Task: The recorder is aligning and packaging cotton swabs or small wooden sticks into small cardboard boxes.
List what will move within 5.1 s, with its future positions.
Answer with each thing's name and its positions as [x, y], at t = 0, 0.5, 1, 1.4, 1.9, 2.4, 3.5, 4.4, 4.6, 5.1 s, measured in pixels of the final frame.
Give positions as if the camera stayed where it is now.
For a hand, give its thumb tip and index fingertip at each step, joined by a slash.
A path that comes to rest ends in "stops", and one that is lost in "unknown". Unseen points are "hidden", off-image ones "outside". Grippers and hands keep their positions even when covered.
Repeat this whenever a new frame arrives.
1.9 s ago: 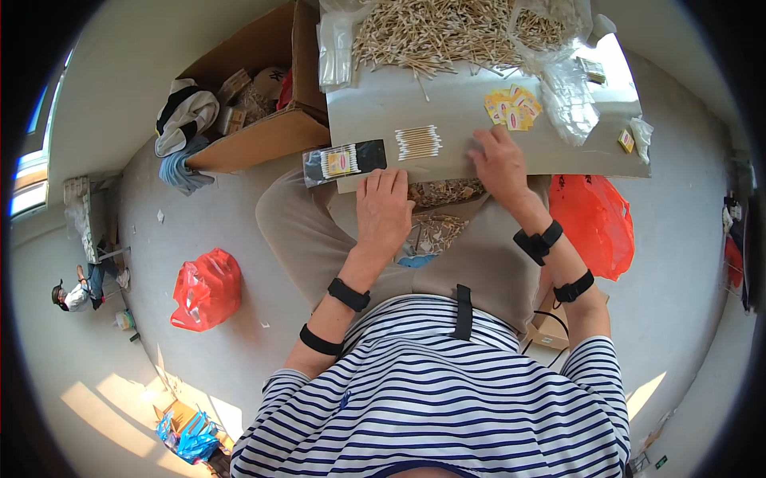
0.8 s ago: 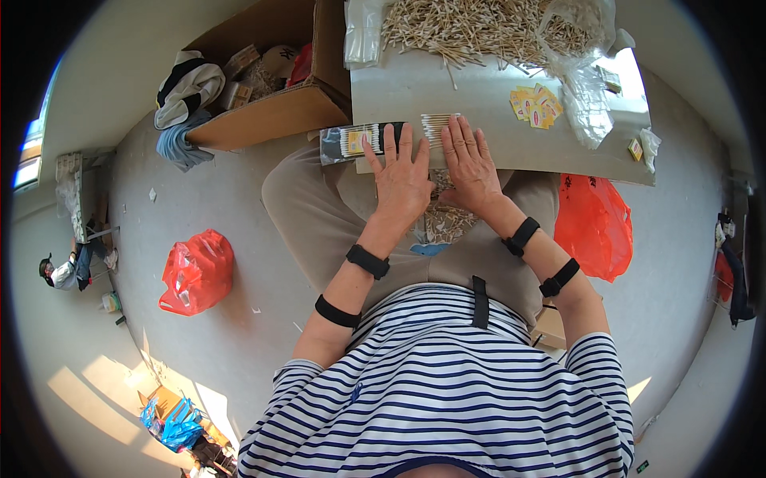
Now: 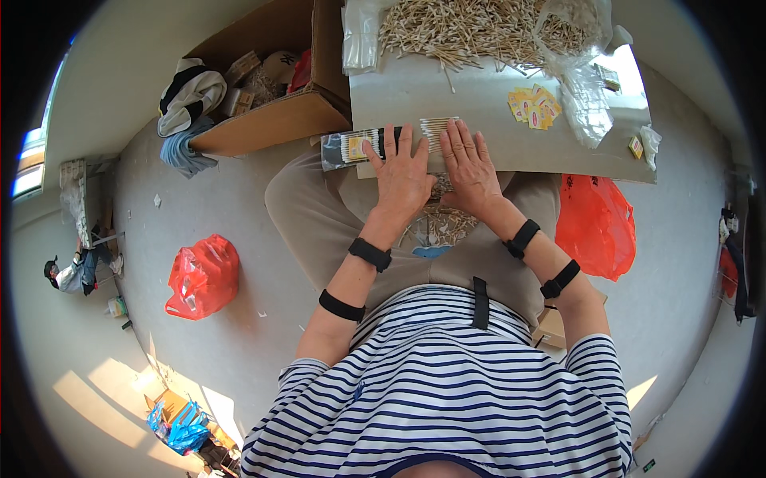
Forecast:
single cotton swab: hidden hidden hidden hidden hidden hidden [444, 106] [426, 69] stops
left hand: [430, 180]/[425, 141] [433, 174]/[426, 137] [433, 170]/[425, 134] [434, 172]/[425, 136] [434, 165]/[423, 128] [433, 149]/[426, 125] [423, 105]/[426, 100] [436, 181]/[417, 119] [425, 168]/[415, 117] [425, 168]/[420, 115]

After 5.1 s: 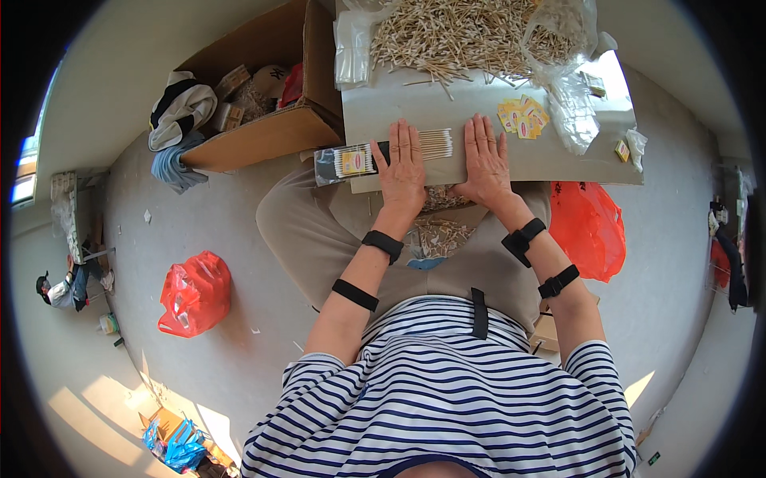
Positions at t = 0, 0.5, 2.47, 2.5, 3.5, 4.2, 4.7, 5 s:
row of cotton swabs: [432, 143] [430, 144] hidden hidden hidden [407, 153] [387, 156] [389, 156]
left hand: [416, 180]/[411, 128] [419, 179]/[410, 128] [409, 169]/[412, 129] [409, 168]/[413, 129] [408, 175]/[411, 133] [352, 134]/[344, 145] [357, 129]/[354, 146] [358, 128]/[354, 146]
right hand: [453, 190]/[465, 122] [439, 191]/[454, 119] [419, 167]/[422, 131] [420, 166]/[423, 130] [424, 187]/[425, 133] [409, 198]/[411, 137] [390, 202]/[389, 141] [378, 205]/[381, 141]

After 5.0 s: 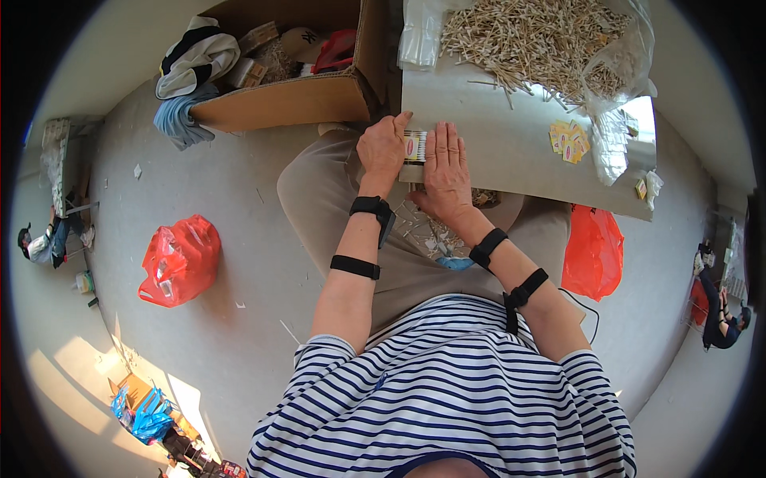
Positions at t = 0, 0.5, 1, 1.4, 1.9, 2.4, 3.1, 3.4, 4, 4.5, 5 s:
flat black card: hidden hidden hidden hidden hidden hidden hidden [435, 149] [453, 147] [454, 146] hidden
left hand: [407, 112]/[395, 129] [408, 111]/[394, 131] [406, 112]/[393, 130] [372, 106]/[369, 126] [380, 111]/[378, 131] stops
right hand: [411, 195]/[431, 131] [422, 193]/[459, 129] [411, 191]/[446, 129] stops

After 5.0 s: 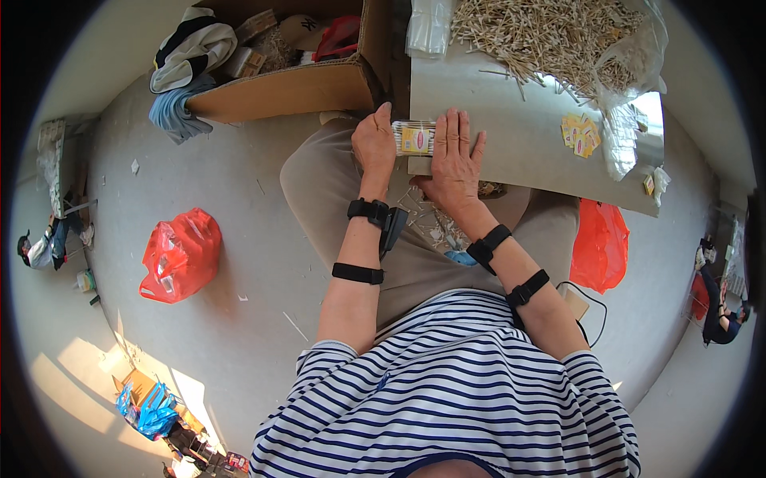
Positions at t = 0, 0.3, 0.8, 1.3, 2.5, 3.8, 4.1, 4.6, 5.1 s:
right hand: [415, 181]/[442, 116] [417, 180]/[442, 115] [411, 181]/[443, 115] [400, 185]/[446, 114] [413, 184]/[447, 113] [418, 188]/[440, 123] [429, 186]/[438, 122] [425, 184]/[433, 117] [433, 155]/[438, 123]

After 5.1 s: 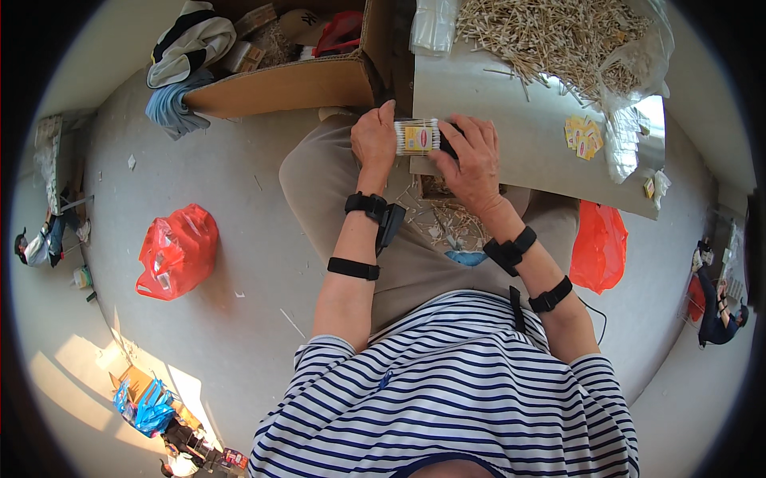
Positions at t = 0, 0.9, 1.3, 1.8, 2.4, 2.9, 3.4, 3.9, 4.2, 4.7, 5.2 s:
right hand: [437, 154]/[443, 122] [445, 133]/[441, 127] [444, 130]/[442, 125] [445, 129]/[444, 127] [446, 128]/[444, 125] [444, 134]/[443, 131] [444, 133]/[439, 128] [441, 130]/[438, 123] [443, 128]/[440, 121] [426, 150]/[437, 107] [416, 184]/[426, 115]

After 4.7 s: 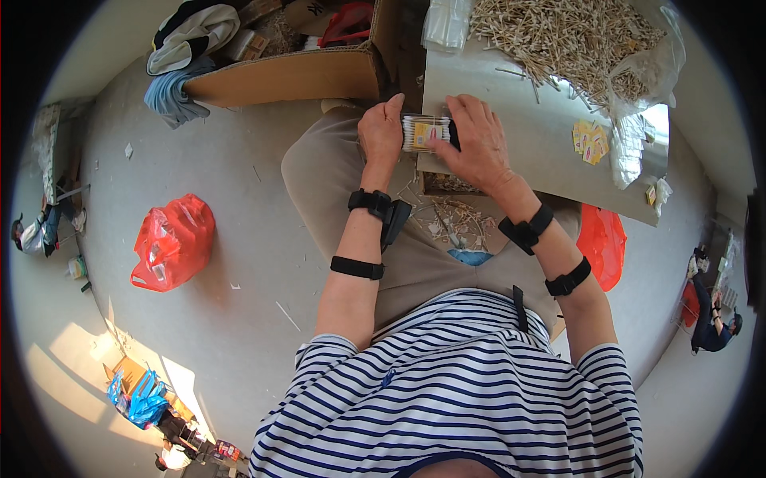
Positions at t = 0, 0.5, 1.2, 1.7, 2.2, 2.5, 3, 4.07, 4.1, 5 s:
flat black card: [455, 135] [467, 134] [467, 134] [467, 134] [467, 135] [466, 135] [466, 135] [466, 135] [467, 135] [476, 138]
left hand: [398, 94]/[394, 111] [393, 109]/[395, 120] [399, 119]/[398, 116] [398, 117]/[397, 114] [407, 115]/[406, 118] [397, 120]/[399, 116] [398, 120]/[397, 115] [400, 114]/[395, 119] [400, 114]/[395, 119] [406, 93]/[407, 111]
right hand: [434, 147]/[447, 104] [421, 180]/[436, 111] [422, 177]/[435, 111] [422, 176]/[433, 111] [422, 174]/[433, 112] [421, 174]/[434, 111] [421, 173]/[434, 111] [421, 172]/[434, 110] [421, 172]/[434, 110] [416, 177]/[433, 113]

